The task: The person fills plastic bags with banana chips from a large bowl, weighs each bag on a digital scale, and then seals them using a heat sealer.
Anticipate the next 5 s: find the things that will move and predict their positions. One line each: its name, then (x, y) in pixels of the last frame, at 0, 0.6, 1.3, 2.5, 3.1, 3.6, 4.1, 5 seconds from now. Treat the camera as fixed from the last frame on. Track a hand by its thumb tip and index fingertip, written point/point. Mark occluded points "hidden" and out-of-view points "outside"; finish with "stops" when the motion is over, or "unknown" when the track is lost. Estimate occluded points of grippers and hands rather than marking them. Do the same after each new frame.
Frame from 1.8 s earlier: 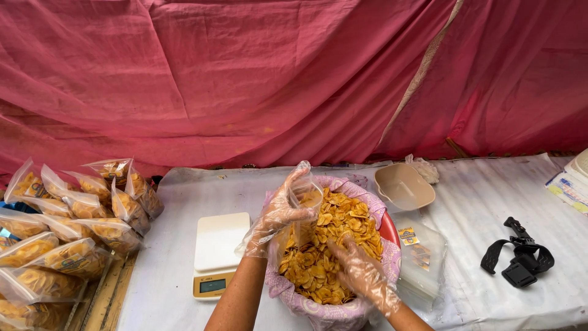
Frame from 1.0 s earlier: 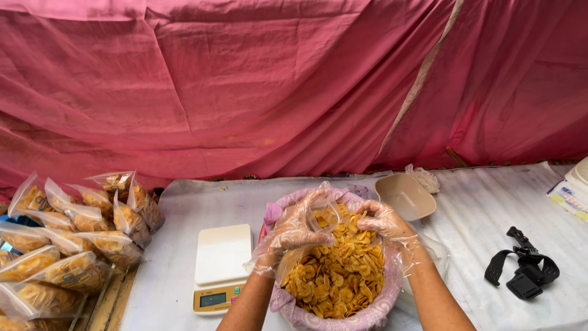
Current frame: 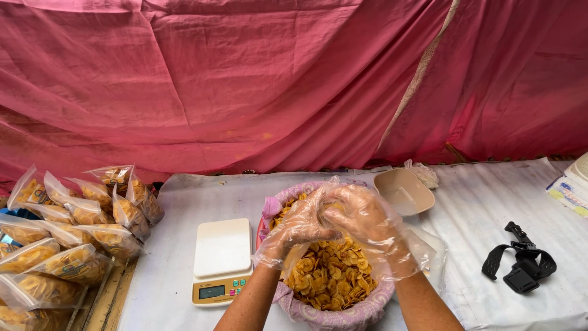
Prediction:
clear labeled zip bag of banana chips: (320, 225) (309, 219) (304, 208) (316, 216) (315, 216) stops
white digital kitchen scale: (222, 260) (222, 260) (222, 260) (220, 255) (222, 241) stops
left hand: (339, 239)/(338, 186) (296, 212)/(295, 210) (285, 198)/(289, 198) (222, 319)/(199, 259) (217, 292)/(199, 240) (232, 273)/(194, 245) (235, 272)/(208, 231) (232, 271)/(206, 231)
right hand: (327, 213)/(331, 196) (336, 200)/(333, 196) (334, 194)/(331, 188) (337, 212)/(334, 207) (339, 210)/(335, 208) (335, 209)/(332, 207) (335, 211)/(333, 211) (331, 210)/(328, 207)

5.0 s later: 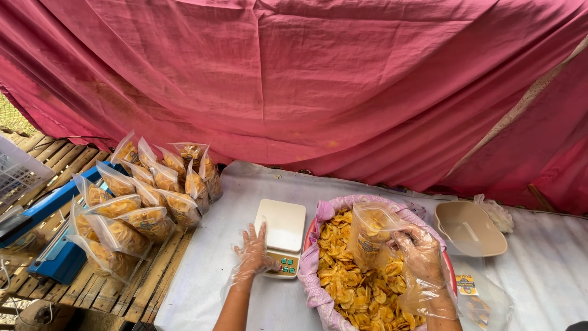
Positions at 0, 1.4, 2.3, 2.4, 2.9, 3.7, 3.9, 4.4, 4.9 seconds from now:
clear labeled zip bag of banana chips: (371, 234) (346, 217) (282, 182) (277, 184) (274, 203) (284, 220) stops
left hand: (278, 266)/(262, 221) (327, 208)/(331, 208) (265, 178)/(268, 178) (258, 178)/(262, 175) (257, 198)/(260, 197) (268, 216)/(268, 214) (269, 223)/(269, 202) (271, 232)/(268, 204) (267, 229)/(261, 205)
right hand: (395, 234)/(392, 230) (367, 200)/(365, 200) (382, 254)/(379, 247) (386, 261)/(384, 254) (391, 272)/(389, 264) (391, 276)/(389, 269) (390, 276)/(387, 269) (380, 278)/(377, 269) (346, 291)/(337, 262)

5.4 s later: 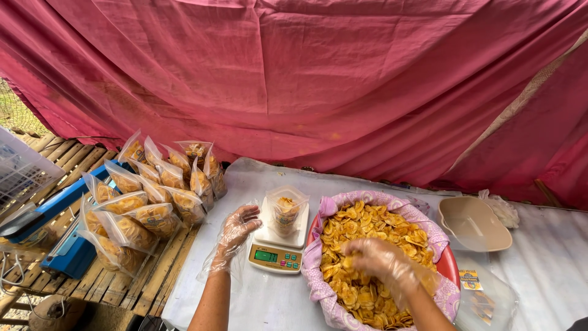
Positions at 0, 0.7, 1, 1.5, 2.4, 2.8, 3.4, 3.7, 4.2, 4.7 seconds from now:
small handful of banana chips: (348, 260) (299, 182) (277, 194) hidden hidden hidden hidden hidden hidden hidden
pinch of banana chips: hidden hidden hidden hidden hidden (348, 244) (304, 197) (296, 195) (284, 194) hidden
left hand: (259, 224)/(256, 207) (278, 226)/(257, 185) (283, 222)/(266, 179) (277, 221)/(266, 183) (266, 216)/(259, 192) (265, 215)/(260, 195) (267, 215)/(262, 195) (267, 215)/(262, 196) (268, 216)/(263, 196) (263, 214)/(258, 194)
right hand: (346, 264)/(343, 258) (301, 183)/(298, 171) (283, 196)/(277, 186) (298, 187)/(299, 183) (346, 250)/(331, 235) (350, 241)/(343, 238) (306, 195)/(301, 189) (298, 195)/(291, 187) (287, 191)/(283, 181) (309, 186)/(308, 180)

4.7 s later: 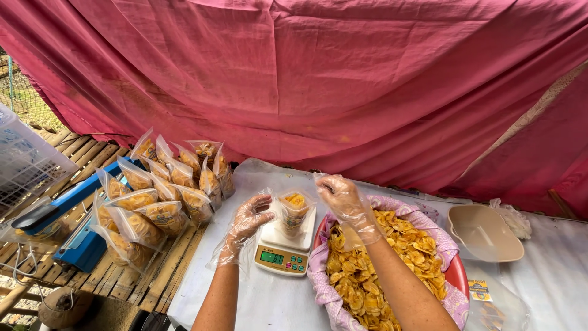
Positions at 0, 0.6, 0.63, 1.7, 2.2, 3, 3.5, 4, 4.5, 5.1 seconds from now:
clear labeled zip bag of banana chips: (293, 211) (293, 211) (293, 211) (293, 211) (293, 211) (293, 211) (293, 211) (292, 218) (285, 281) (284, 285)
pinch of banana chips: hidden (353, 224) (353, 224) (284, 187) hidden hidden hidden hidden hidden hidden
left hand: (273, 216)/(269, 197) (268, 216)/(266, 199) (268, 216)/(266, 199) (266, 214)/(264, 198) (268, 213)/(265, 194) (271, 210)/(270, 194) (270, 208)/(269, 195) (277, 215)/(279, 213) (270, 283)/(269, 283) (266, 283)/(269, 279)
right hand: (320, 190)/(319, 184) (358, 230)/(352, 227) (359, 229)/(353, 226) (294, 183)/(293, 176) (327, 207)/(323, 198) (300, 188)/(300, 196) (329, 188)/(322, 181) (311, 219)/(307, 221) (303, 282)/(298, 274) (303, 281)/(299, 275)

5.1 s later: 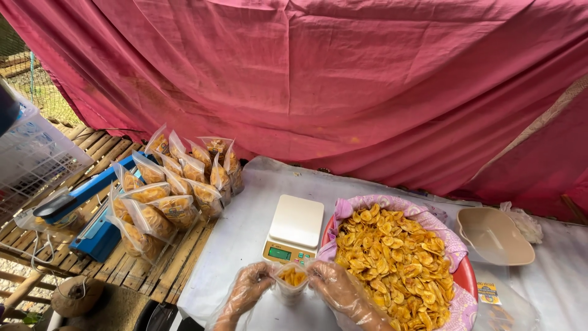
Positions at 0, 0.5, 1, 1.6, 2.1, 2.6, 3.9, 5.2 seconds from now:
clear labeled zip bag of banana chips: (291, 280) (290, 281) (290, 281) (292, 276) (318, 251) (346, 243) (342, 256) (345, 256)
left hand: (273, 279)/(276, 275) (273, 281)/(276, 278) (275, 285)/(280, 279) (283, 294)/(283, 262) (325, 276)/(326, 243) (352, 276)/(352, 234) (351, 253)/(349, 235) (348, 250)/(353, 238)
right hand: (311, 278)/(307, 272) (315, 281)/(310, 274) (310, 278)/(310, 273) (312, 267)/(309, 265) (355, 218)/(348, 210) (363, 235)/(361, 213) (354, 251)/(353, 236) (359, 249)/(360, 240)

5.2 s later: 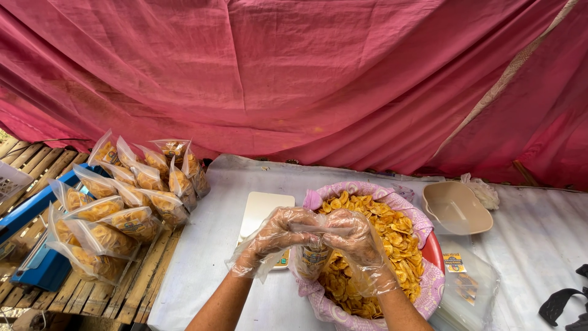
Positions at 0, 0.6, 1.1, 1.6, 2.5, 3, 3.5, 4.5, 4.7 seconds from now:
left hand: (315, 243)/(319, 229) (311, 245)/(317, 228) (313, 238)/(318, 228) (298, 231)/(300, 222) (311, 231)/(310, 226) (307, 228)/(307, 223) (313, 234)/(314, 223) (313, 229)/(310, 223) (303, 231)/(303, 223)
right hand: (327, 239)/(327, 230) (326, 238)/(326, 227) (324, 234)/(323, 227) (324, 233)/(325, 227) (322, 232)/(323, 228) (329, 232)/(333, 226) (327, 230)/(329, 226) stops

